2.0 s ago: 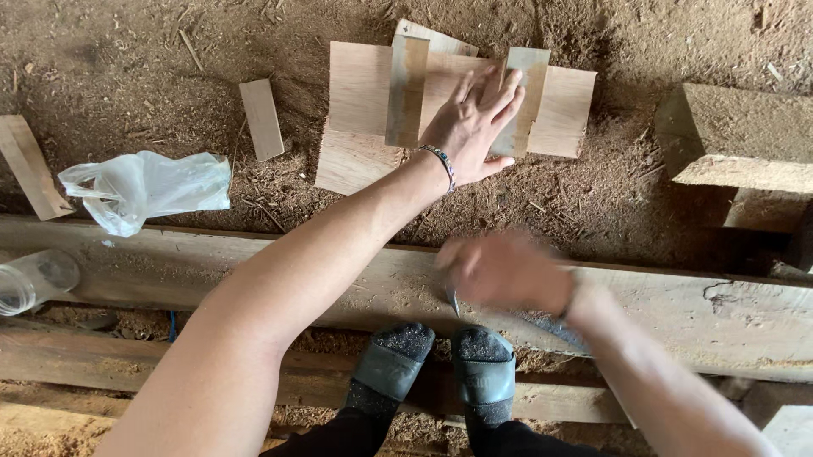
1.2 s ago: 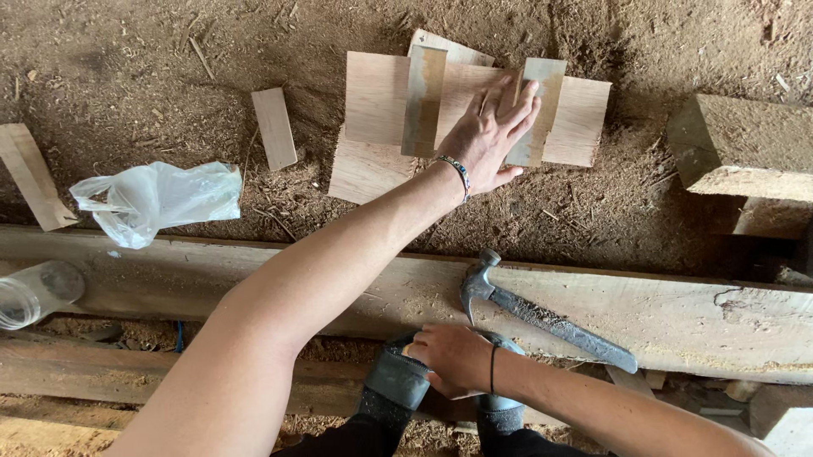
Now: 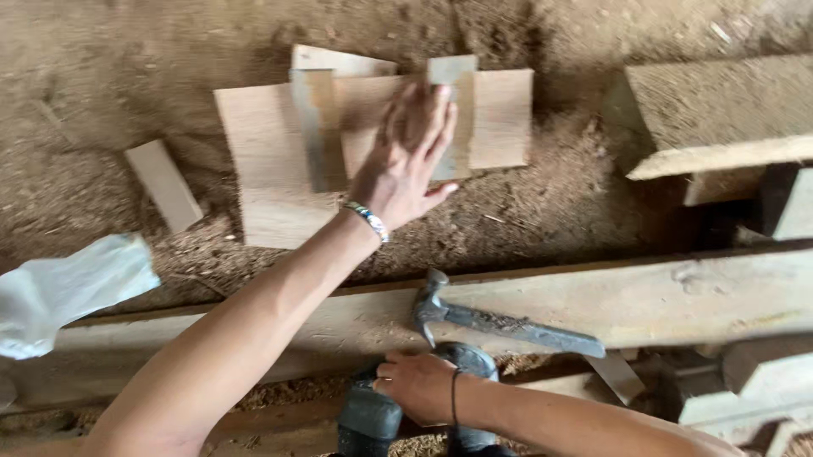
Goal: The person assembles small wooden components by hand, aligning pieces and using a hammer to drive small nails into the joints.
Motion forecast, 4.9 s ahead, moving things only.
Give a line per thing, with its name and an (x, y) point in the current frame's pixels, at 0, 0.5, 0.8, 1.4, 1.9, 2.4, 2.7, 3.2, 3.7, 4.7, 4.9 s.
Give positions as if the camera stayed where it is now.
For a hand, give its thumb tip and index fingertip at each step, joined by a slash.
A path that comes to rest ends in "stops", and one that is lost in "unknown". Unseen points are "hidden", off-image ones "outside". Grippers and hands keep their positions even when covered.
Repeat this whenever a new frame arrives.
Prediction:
white plastic bag: (66, 292) (66, 292) (66, 292) (66, 292) (66, 292) (66, 292) (66, 292) (66, 292) (66, 292) (161, 271) (341, 310)
left hand: (459, 183)/(448, 102) (456, 184)/(451, 104) (463, 184)/(469, 106) (428, 296)/(419, 283) (291, 174)/(287, 158) (291, 158)/(264, 124) (350, 184)/(341, 128) (358, 190)/(346, 124) (324, 165)/(312, 120) (203, 254)/(205, 258) (344, 290)/(353, 276)
right hand: (405, 405)/(386, 393) (407, 410)/(385, 393) (414, 417)/(388, 393) (411, 407)/(386, 377) (410, 406)/(388, 382) (412, 401)/(395, 383) (411, 401)/(398, 384) (411, 415)/(398, 399) (460, 256)/(453, 235) (448, 314)/(434, 292) (410, 332)/(393, 290)

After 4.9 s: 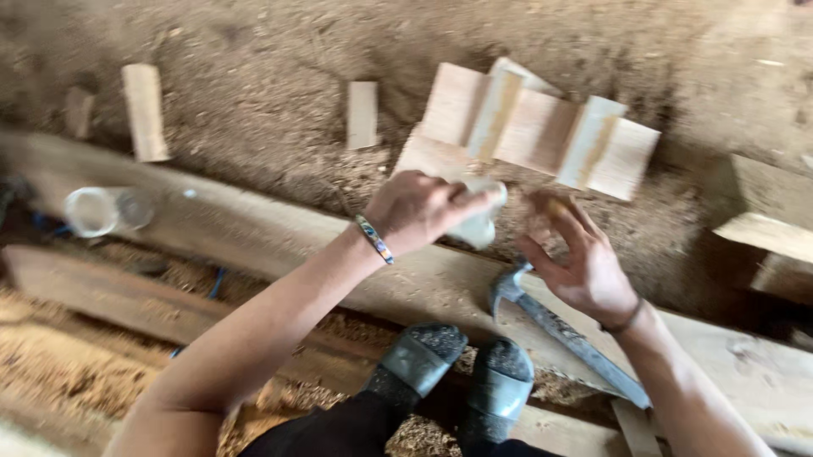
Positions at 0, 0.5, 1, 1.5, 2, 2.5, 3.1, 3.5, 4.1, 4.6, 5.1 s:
white plastic bag: (474, 212) (501, 198) (506, 201) (502, 201) (440, 228) (416, 235) stops
left hand: (476, 203)/(491, 192) (484, 208)/(472, 203) (471, 199)/(469, 189) (472, 191)/(466, 192) (407, 218)/(414, 215) (503, 210)/(494, 208) (602, 110)/(606, 104) (597, 105)/(600, 95) (598, 109)/(596, 103) (526, 58)/(525, 54) (502, 122)/(501, 119)
right hand: (522, 247)/(525, 203) (536, 227)/(532, 222) (533, 221)/(531, 220) (522, 226)/(517, 212) (482, 253)/(464, 243) (521, 248)/(512, 244) (546, 337)/(562, 303) (556, 338)/(567, 307) (556, 345)/(566, 315) (600, 233)/(591, 209) (579, 139)/(587, 83)

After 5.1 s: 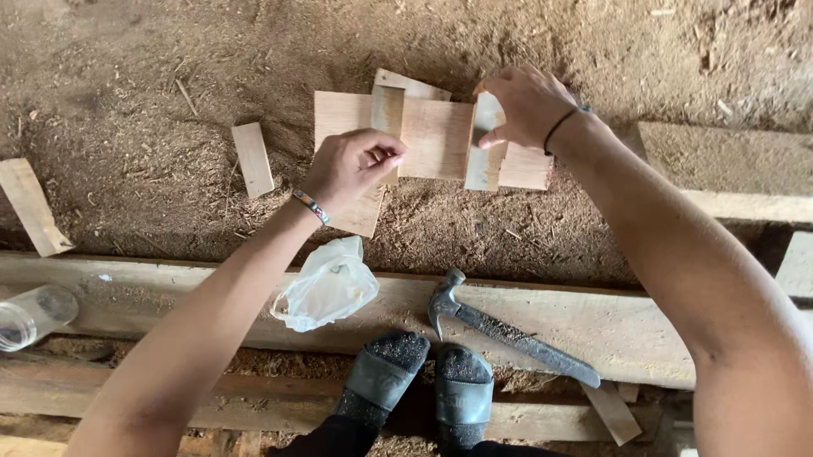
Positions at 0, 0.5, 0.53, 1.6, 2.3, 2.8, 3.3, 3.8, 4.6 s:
plywood panel with two wooden blocks: (433, 138) (438, 140) (439, 139) (439, 111) (453, 118) (448, 121) (447, 120) (445, 121) (438, 129)
left hand: (398, 154)/(397, 150) (432, 132)/(428, 125) (431, 134)/(426, 126) (401, 123)/(395, 116) (439, 140)/(433, 129) (424, 104)/(416, 98) (426, 101)/(414, 93) (423, 106)/(412, 98) (391, 84)/(381, 81)
right hand: (481, 152)/(478, 94) (482, 152)/(489, 90) (483, 152)/(490, 90) (481, 136)/(497, 124) (489, 180)/(491, 139) (502, 189)/(505, 112) (502, 179)/(492, 94) (507, 178)/(487, 96) (509, 187)/(483, 100)

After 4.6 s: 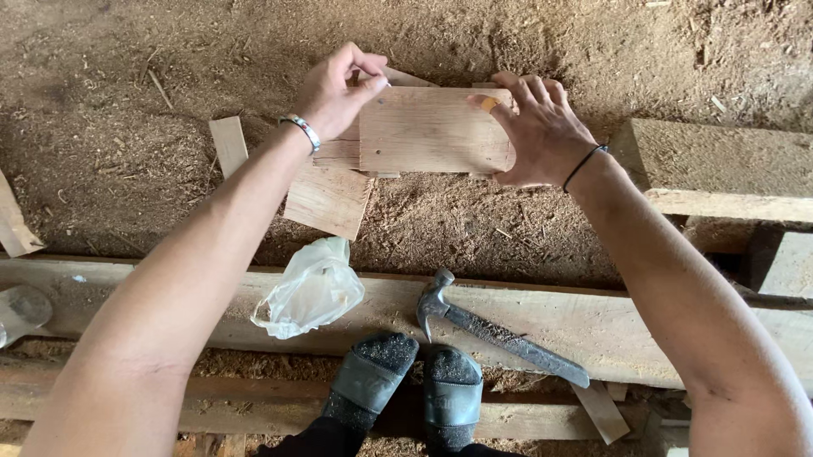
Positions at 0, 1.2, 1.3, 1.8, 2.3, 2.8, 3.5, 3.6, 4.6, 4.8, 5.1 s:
left hand: (382, 83)/(371, 80) (363, 98)/(354, 93) (364, 101)/(355, 94) (366, 103)/(357, 98) (368, 109)/(359, 104) (370, 111)/(360, 106) (475, 79)/(474, 77) (480, 87)/(481, 82) (476, 95)/(482, 91) (481, 102)/(480, 96) (484, 101)/(476, 95)
right hand: (500, 188)/(475, 101) (501, 183)/(471, 98) (499, 182)/(472, 98) (496, 182)/(473, 95) (495, 182)/(473, 94) (495, 176)/(481, 94) (492, 184)/(495, 70) (490, 183)/(499, 68) (492, 185)/(505, 57) (491, 184)/(505, 59) (492, 183)/(496, 80)

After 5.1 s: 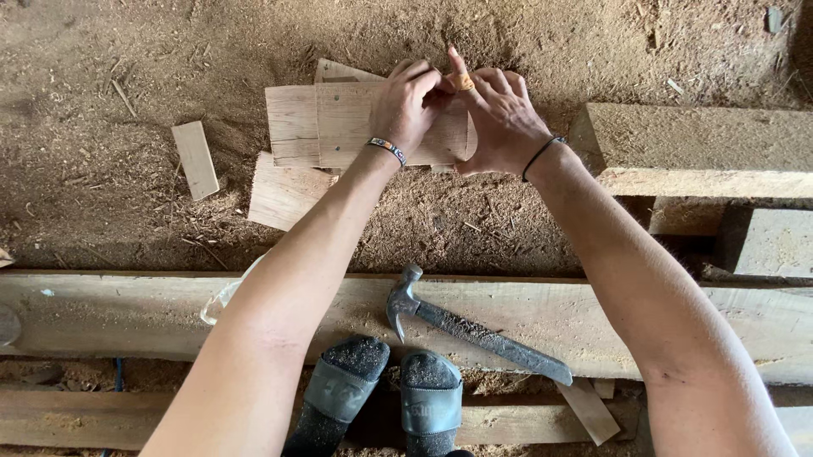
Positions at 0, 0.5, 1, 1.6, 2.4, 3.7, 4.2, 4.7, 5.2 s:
claw hammer: (473, 331) (473, 331) (487, 325) (510, 224) (509, 157) (517, 140) (512, 146) (503, 160) (515, 146)
right hand: (460, 177)/(455, 73) (463, 323)/(467, 285) (498, 338)/(485, 307) (518, 271)/(528, 226) (512, 198)/(523, 148) (511, 190)/(526, 152) (509, 187)/(521, 149) (514, 190)/(526, 150) (519, 192)/(534, 148)

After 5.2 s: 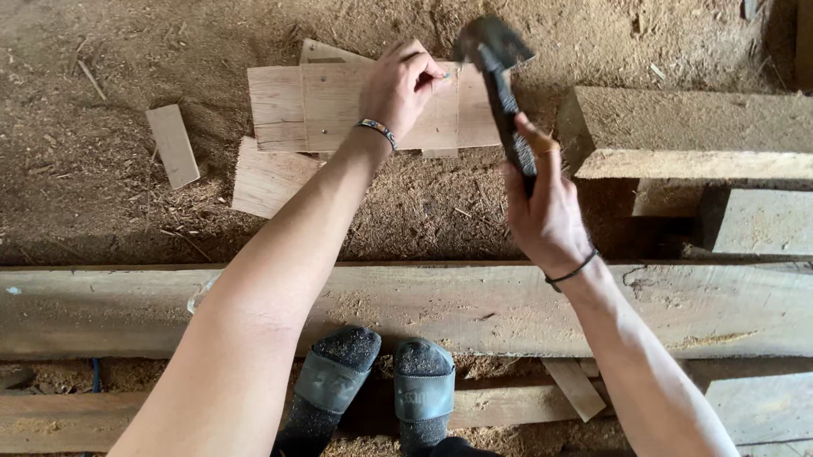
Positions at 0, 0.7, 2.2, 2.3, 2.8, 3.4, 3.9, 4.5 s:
claw hammer: (509, 124) (509, 126) (507, 114) (517, 116) (533, 119) (514, 122) (493, 133) (501, 123)
right hand: (514, 171)/(529, 127) (510, 167)/(528, 130) (512, 167)/(526, 124) (513, 165)/(539, 124) (521, 162)/(541, 128) (512, 162)/(530, 123) (504, 165)/(515, 130) (499, 166)/(509, 131)

